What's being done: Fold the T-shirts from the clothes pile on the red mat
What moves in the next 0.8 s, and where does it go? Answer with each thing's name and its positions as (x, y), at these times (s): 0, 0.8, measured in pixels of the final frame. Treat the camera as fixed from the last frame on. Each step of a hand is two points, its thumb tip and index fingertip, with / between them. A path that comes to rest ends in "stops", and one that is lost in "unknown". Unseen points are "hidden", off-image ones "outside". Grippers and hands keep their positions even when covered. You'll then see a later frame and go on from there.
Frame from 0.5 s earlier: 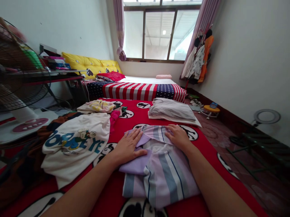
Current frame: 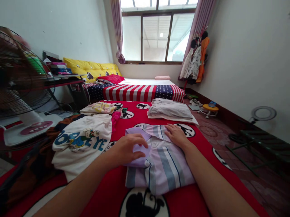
left hand: (144, 155)/(148, 149) (137, 145)/(131, 146)
right hand: (166, 131)/(165, 126) (176, 137)/(183, 139)

